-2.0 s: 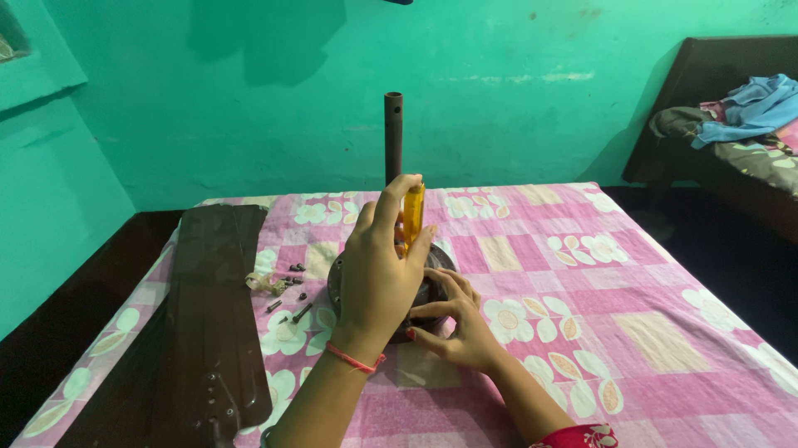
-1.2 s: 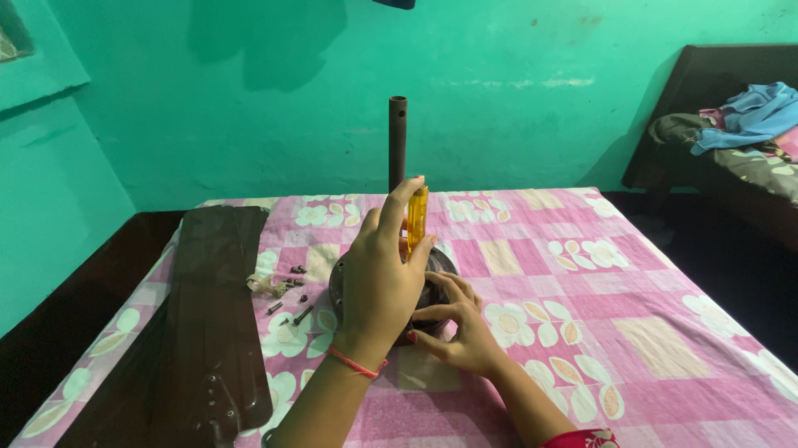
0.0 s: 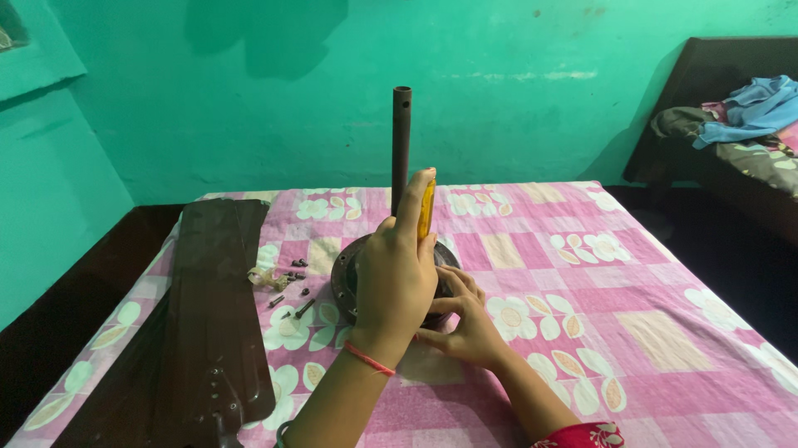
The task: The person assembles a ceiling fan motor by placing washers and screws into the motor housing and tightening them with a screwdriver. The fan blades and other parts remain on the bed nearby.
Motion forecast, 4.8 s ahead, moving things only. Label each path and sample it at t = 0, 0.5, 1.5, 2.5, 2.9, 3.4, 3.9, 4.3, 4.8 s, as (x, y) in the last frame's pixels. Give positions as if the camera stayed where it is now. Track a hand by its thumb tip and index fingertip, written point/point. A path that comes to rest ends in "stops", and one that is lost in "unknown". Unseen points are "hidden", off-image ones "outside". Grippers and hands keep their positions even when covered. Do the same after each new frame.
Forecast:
yellow-handled screwdriver: (426, 214) (409, 222) (419, 381) (400, 386) stops
ceiling fan motor with downrod: (441, 261) (431, 262) (398, 276) stops
left hand: (434, 233)/(423, 169) (423, 235)/(404, 172) (414, 389)/(423, 372) (355, 330)/(363, 307) (361, 333)/(368, 314) (348, 331)/(358, 309) (346, 327)/(354, 306) (364, 346)/(371, 329) (345, 329)/(355, 304)
right hand: (418, 339)/(415, 315) (416, 341)/(412, 315) (446, 314)/(440, 300) (404, 346)/(394, 317) (409, 344)/(400, 317) (421, 336)/(419, 317) (404, 347)/(397, 319) (431, 337)/(426, 313) (406, 350)/(394, 319)

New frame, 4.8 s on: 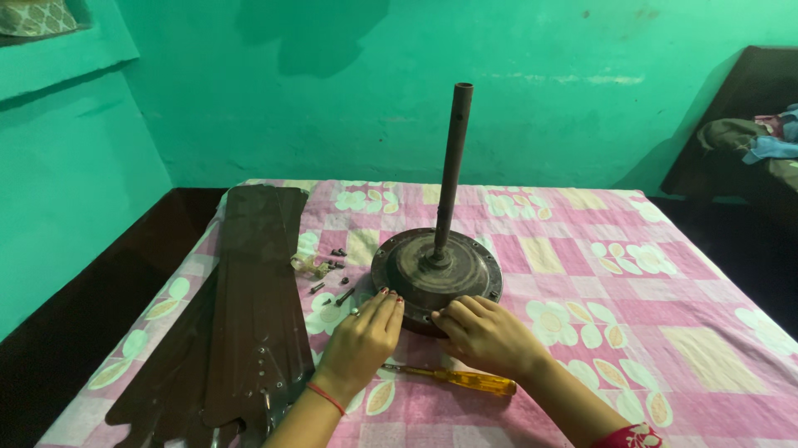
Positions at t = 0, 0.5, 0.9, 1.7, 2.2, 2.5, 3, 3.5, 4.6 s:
left hand: (385, 320)/(396, 296) (405, 339)/(415, 316) (380, 321)/(390, 295) (401, 331)/(415, 306) (385, 317)/(393, 295) (394, 328)/(402, 307) (402, 319)/(385, 294) (291, 300)/(290, 276) (296, 296)/(292, 273)
right hand: (444, 345)/(434, 314) (469, 337)/(463, 314) (449, 345)/(437, 315) (476, 335)/(472, 314) (465, 340)/(455, 314) (474, 334)/(468, 313) (433, 336)/(439, 314) (335, 301)/(326, 297) (327, 299)/(309, 283)

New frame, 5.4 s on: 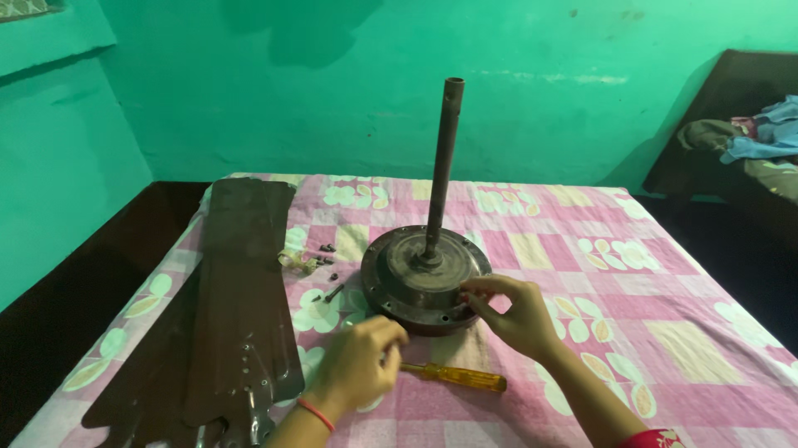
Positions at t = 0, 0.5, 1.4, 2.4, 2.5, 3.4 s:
yellow-handled screwdriver: (443, 373) (462, 374) (456, 367) (421, 223) (432, 220) (460, 225)
small dark screw: (463, 296) (449, 310) (448, 316) hidden hidden hidden
left hand: (396, 344)/(402, 339) (446, 389)/(445, 368) (440, 382)/(443, 359) (412, 244)/(368, 195) (425, 240)/(378, 190) (458, 238)/(428, 197)
right hand: (469, 301)/(464, 285) (454, 318)/(450, 301) (454, 327)/(450, 308) (448, 328)/(442, 309) (448, 326)/(444, 307) (447, 328)/(450, 311)

